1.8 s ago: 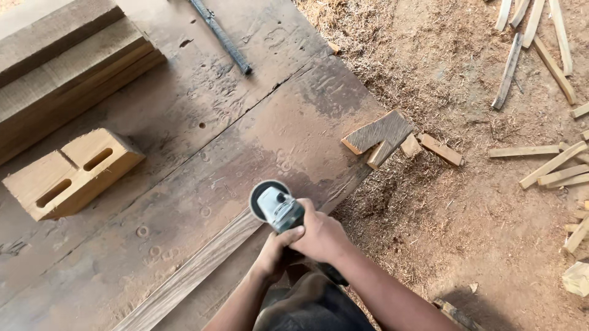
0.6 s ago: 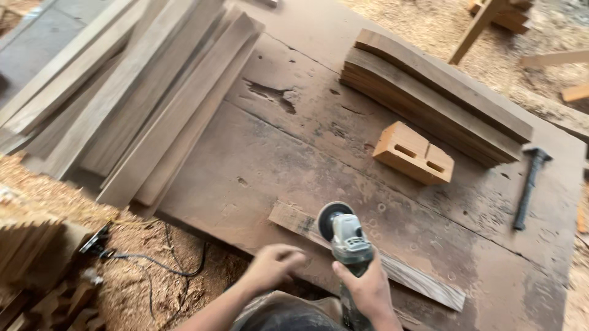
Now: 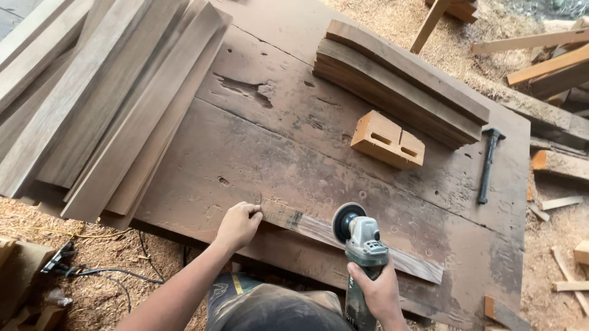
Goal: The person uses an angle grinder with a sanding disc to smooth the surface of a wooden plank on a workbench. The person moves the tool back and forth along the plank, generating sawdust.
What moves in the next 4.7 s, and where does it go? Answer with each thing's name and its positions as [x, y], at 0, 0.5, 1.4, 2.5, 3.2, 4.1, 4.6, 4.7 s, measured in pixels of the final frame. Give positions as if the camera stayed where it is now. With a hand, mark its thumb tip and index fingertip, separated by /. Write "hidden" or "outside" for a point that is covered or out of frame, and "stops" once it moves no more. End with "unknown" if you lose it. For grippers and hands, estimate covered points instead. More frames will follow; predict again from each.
green angle grinder: [366, 260] [332, 219] [285, 242] [308, 251] [328, 258] [326, 250] [291, 229] [295, 231]
narrow curved wooden plank with striped grain: [342, 238] [331, 231] stops
left hand: [258, 214]/[258, 211] [324, 295]/[325, 260] [288, 240]/[298, 236] [317, 257]/[323, 255] [336, 265]/[339, 262] [334, 257]/[338, 253] [293, 226]/[307, 233] [298, 231]/[311, 237]
right hand: [351, 266]/[365, 252] [325, 225]/[335, 207] [281, 255]/[288, 207] [306, 267]/[312, 220] [328, 276]/[330, 227] [327, 269]/[335, 226] [286, 240]/[291, 195] [288, 245]/[293, 200]

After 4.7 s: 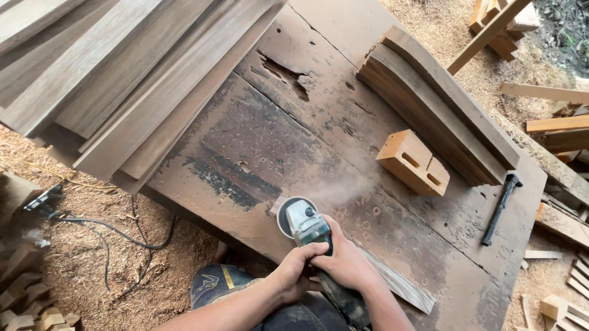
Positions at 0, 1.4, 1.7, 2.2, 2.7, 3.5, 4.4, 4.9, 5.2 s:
green angle grinder: [318, 244] [342, 263] [354, 271] [375, 295] [334, 261] [352, 271] [320, 248] [318, 242] [318, 236]
left hand: [321, 244]/[329, 252] [351, 271]/[349, 267] [364, 280]/[361, 276] [387, 311]/[382, 302] [346, 270]/[345, 265] [362, 281]/[361, 280] [325, 255]/[330, 257] [323, 248]/[329, 252] [324, 239]/[330, 244]
right hand: [312, 259]/[323, 211] [340, 280]/[351, 235] [352, 288]/[364, 245] [368, 312]/[383, 282] [329, 279]/[346, 241] [347, 288]/[363, 252] [312, 261]/[331, 217] [311, 257]/[329, 214] [314, 249]/[330, 209]

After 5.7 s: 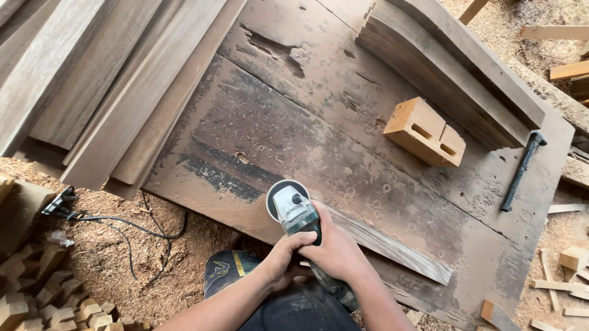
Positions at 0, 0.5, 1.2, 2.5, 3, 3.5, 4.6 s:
green angle grinder: [306, 232] [321, 240] [345, 260] [369, 274] [306, 235] [312, 231] [363, 268]
left hand: [312, 234]/[321, 237] [326, 245]/[334, 247] [355, 271]/[356, 266] [382, 290]/[376, 277] [311, 245]/[316, 241] [317, 238]/[324, 240] [368, 275]/[367, 274]
right hand: [304, 249]/[317, 201] [318, 260]/[331, 209] [344, 282]/[356, 231] [362, 291]/[376, 264] [302, 253]/[325, 208] [310, 248]/[329, 202] [362, 285]/[380, 243]

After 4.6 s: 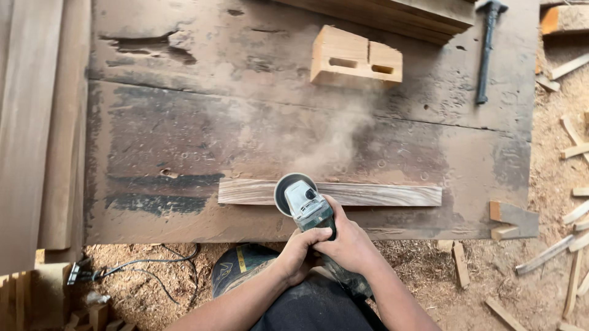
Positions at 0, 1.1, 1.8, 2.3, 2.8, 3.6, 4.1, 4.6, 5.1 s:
green angle grinder: [318, 225] [461, 244] [495, 297] [502, 294] [498, 283] [398, 215] [285, 194] [241, 204] [258, 203]
narrow curved wooden plank with striped grain: [331, 193] [331, 193] [325, 196] [326, 191] [318, 184] [326, 176] stops
left hand: [324, 231]/[329, 228] [427, 249]/[418, 229] [321, 208]/[331, 189] [330, 204]/[343, 179] [346, 203]/[360, 178] [374, 226]/[371, 225] [292, 204]/[296, 193] [251, 212]/[257, 199] [265, 212]/[274, 205]
right hand: [315, 245]/[327, 193] [457, 243]/[468, 230] [511, 303]/[487, 281] [519, 300]/[493, 276] [515, 290]/[489, 268] [387, 215]/[413, 197] [280, 201]/[300, 170] [228, 216]/[252, 175] [252, 218]/[270, 173]

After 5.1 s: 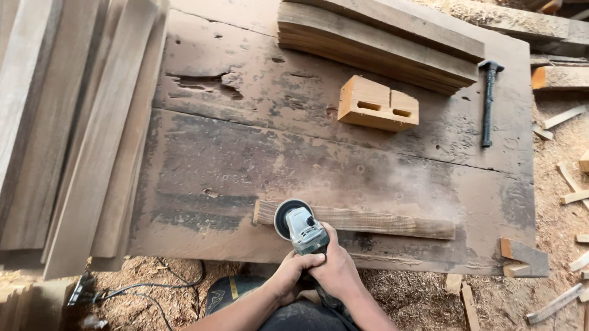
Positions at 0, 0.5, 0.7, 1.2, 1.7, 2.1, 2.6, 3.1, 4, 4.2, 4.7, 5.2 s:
green angle grinder: [311, 246] [335, 249] [347, 252] [372, 255] [409, 261] [407, 257] [297, 240] [311, 237] [364, 245] [384, 252] [420, 263] [319, 243]
left hand: [320, 256]/[323, 249] [343, 261]/[345, 252] [354, 263]/[354, 255] [378, 267]/[377, 262] [415, 275]/[414, 272] [417, 271]/[408, 267] [307, 250]/[304, 239] [318, 246]/[319, 243] [368, 254]/[369, 254] [388, 261]/[389, 261] [428, 274]/[418, 276] [327, 256]/[324, 242]
right hand: [308, 260]/[323, 219] [331, 263]/[351, 224] [343, 265]/[363, 227] [368, 268]/[388, 231] [403, 274]/[426, 244] [402, 267]/[416, 246] [292, 250]/[307, 213] [307, 253]/[321, 210] [361, 257]/[380, 221] [381, 264]/[402, 229] [411, 275]/[430, 253] [310, 252]/[326, 221]

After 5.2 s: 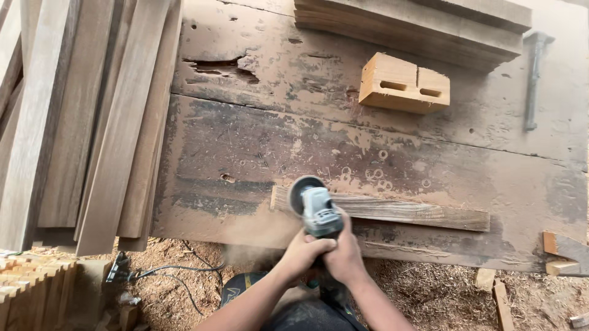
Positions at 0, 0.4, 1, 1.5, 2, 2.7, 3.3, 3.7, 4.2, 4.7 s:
green angle grinder: [324, 228] [307, 235] [327, 238] [354, 242] [400, 254] [396, 247] [300, 234] [317, 233] [344, 239] [385, 246]
left hand: [331, 242]/[331, 229] [315, 248]/[318, 239] [333, 248]/[337, 246] [359, 252]/[364, 250] [404, 265]/[405, 263] [404, 262]/[401, 257] [309, 243]/[311, 231] [324, 245]/[329, 239] [349, 250]/[353, 245] [389, 257]/[391, 253]
right hand: [314, 237]/[332, 207] [292, 248]/[316, 210] [320, 253]/[342, 211] [348, 259]/[369, 218] [393, 266]/[417, 230] [391, 256]/[407, 235] [286, 243]/[307, 206] [306, 246]/[330, 208] [338, 254]/[359, 216] [378, 258]/[401, 223]

